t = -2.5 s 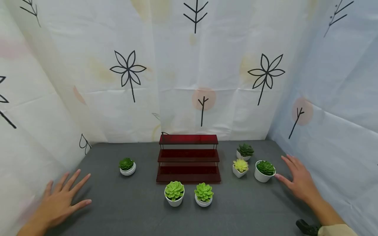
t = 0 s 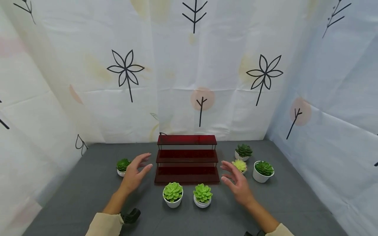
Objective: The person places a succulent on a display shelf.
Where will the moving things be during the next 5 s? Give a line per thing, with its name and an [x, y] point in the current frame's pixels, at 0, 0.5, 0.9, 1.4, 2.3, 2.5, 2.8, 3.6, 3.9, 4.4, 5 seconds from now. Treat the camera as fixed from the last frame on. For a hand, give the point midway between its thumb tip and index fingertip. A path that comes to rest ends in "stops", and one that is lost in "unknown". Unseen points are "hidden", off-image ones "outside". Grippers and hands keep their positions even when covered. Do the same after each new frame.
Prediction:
light green succulent in ribbed white pot: [203, 196] [203, 196] [203, 196] [202, 195] [205, 186] [207, 178] [207, 172] [211, 152] [210, 145] [209, 137] [208, 133]
left hand: [149, 161] [154, 159] [157, 159] stops
right hand: [222, 171] [211, 182] [204, 190] [202, 195] [205, 187] [206, 180] [207, 173] [210, 153] [209, 146] [208, 138] [206, 134]

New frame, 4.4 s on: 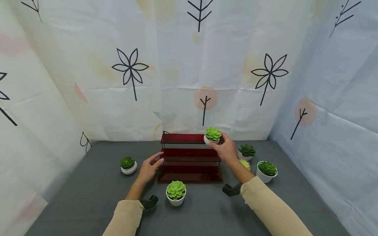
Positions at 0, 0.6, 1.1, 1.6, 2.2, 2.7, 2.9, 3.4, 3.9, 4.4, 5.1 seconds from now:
right hand: [212, 137] [210, 133] [209, 132] [209, 132] [211, 134] [212, 143] [211, 148] [201, 163] [191, 174] [182, 182] [175, 190]

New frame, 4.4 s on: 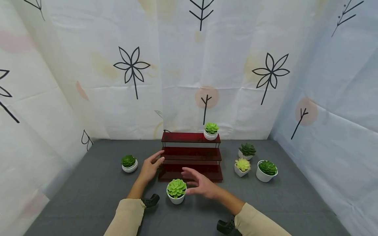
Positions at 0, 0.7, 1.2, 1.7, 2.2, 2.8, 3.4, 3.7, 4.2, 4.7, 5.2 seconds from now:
light green succulent in smooth white pot: [177, 191] [177, 191] [176, 191] [177, 188] [179, 177] [186, 152] [189, 139] [190, 137] [192, 133] [191, 131] [191, 130]
right hand: [183, 180] [175, 188] [175, 191] [176, 188] [179, 177] [185, 151] [188, 137] [188, 135] [191, 131] [190, 128] [191, 128]

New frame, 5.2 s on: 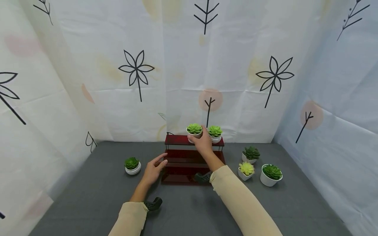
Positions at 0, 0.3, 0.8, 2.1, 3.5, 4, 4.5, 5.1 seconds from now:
right hand: [194, 130] [195, 131] [197, 136] [208, 158] [247, 180] [250, 176] [248, 173] [246, 172]

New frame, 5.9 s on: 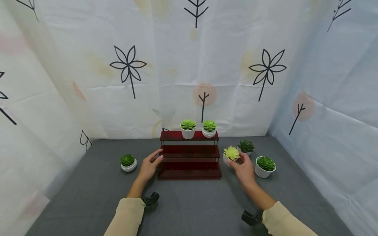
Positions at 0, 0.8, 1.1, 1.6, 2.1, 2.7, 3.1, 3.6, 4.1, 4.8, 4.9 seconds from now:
yellow-green succulent in angular white pot: [232, 156] [211, 150] [203, 149] [191, 147] [183, 147] [175, 146] [172, 145] stops
right hand: [232, 156] [211, 151] [203, 150] [191, 148] [185, 147] [175, 146] [173, 146] [174, 146] [182, 151] [202, 165] [206, 166]

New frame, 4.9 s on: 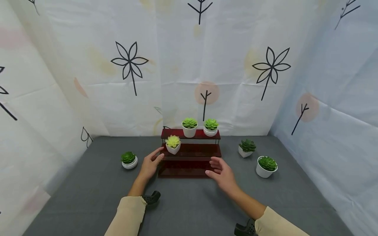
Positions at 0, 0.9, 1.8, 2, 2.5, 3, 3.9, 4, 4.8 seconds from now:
dark green succulent in large round white pot: [266, 167] [266, 167] [266, 167] [267, 166] [262, 166] [253, 160] [231, 150] [228, 148] [213, 145]
right hand: [208, 166] [262, 174] [275, 161] [272, 161] [265, 162] [254, 156] [232, 147] [229, 145] [213, 142]

